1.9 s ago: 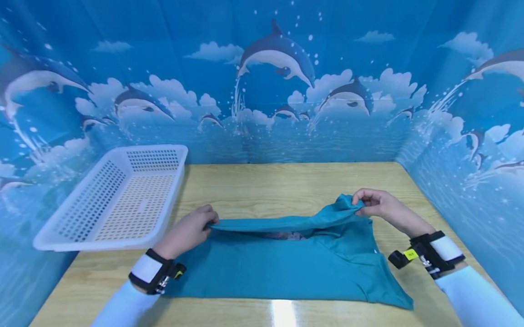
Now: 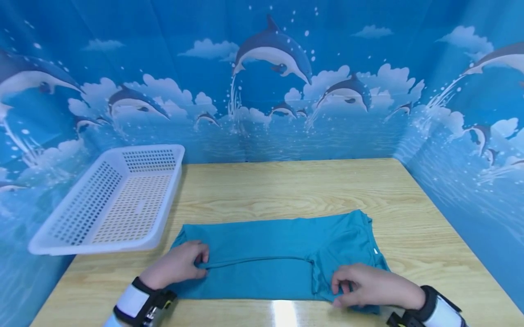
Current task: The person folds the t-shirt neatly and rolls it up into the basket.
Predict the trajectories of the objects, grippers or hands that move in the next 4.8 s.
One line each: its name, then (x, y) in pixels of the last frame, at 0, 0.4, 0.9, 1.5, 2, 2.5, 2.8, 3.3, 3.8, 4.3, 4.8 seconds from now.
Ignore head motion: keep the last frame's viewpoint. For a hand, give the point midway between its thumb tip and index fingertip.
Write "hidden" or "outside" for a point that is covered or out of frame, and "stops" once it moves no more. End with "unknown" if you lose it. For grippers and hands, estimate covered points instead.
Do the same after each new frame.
teal t-shirt: (278, 258) (279, 259) (279, 258) (276, 242) (271, 235) (273, 225) (277, 224) (282, 211) (284, 230) (282, 231) (283, 227)
left hand: (205, 269) (213, 254) (217, 258) (221, 255) (229, 253) (242, 252) (251, 251) (274, 199) (308, 201) (303, 201) (288, 195)
right hand: (334, 298) (334, 269) (334, 271) (328, 239) (323, 217) (316, 196) (315, 192) (266, 235) (238, 282) (241, 282) (267, 275)

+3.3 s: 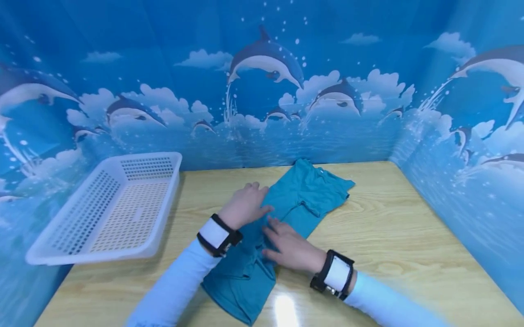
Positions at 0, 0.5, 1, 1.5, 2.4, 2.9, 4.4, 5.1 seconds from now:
teal t-shirt: (278, 214) (281, 234) (279, 235) (280, 231) (281, 230) (277, 230) (274, 227) (272, 211)
left hand: (270, 203) (304, 204) (300, 205) (285, 199) (278, 194) (267, 201) (259, 277) (258, 242)
right hand: (263, 239) (236, 287) (238, 287) (264, 279) (284, 276) (285, 274) (295, 275) (289, 243)

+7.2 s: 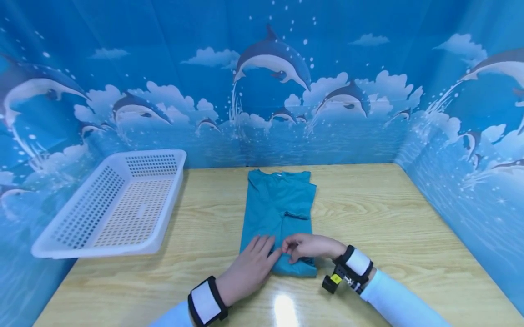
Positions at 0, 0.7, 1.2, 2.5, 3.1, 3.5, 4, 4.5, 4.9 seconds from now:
left hand: (276, 259) (278, 256) (279, 251) (279, 254) (273, 262) (273, 257) (265, 255) (268, 248) (270, 245)
right hand: (287, 260) (282, 248) (279, 256) unknown

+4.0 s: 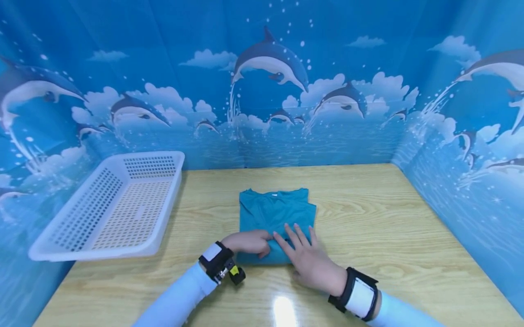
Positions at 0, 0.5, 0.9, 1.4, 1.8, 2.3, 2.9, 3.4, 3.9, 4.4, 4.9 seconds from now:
teal t-shirt: (276, 224) (277, 227) (277, 226) (281, 230) (279, 235) (278, 234) (273, 246) (273, 247) (275, 245) (283, 262) (284, 261)
left hand: (264, 256) (267, 248) (269, 246) (280, 254) (277, 260) (273, 259) (267, 252) (266, 261) (265, 259) (276, 264) (275, 264)

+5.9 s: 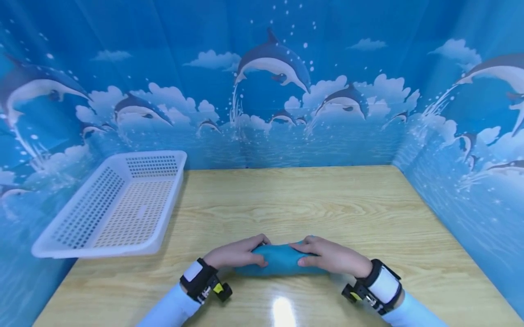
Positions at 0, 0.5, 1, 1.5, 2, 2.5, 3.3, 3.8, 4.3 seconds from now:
teal t-shirt: (282, 260) (282, 258) (282, 259) (281, 259) (256, 243) (170, 208) (95, 223) (111, 238) (115, 237)
left hand: (269, 256) (254, 247) (250, 254) (251, 251) (229, 226) (132, 190) (55, 220) (74, 237) (81, 235)
right hand: (291, 253) (300, 245) (305, 251) (305, 252) (281, 241) (209, 204) (134, 215) (146, 236) (141, 227)

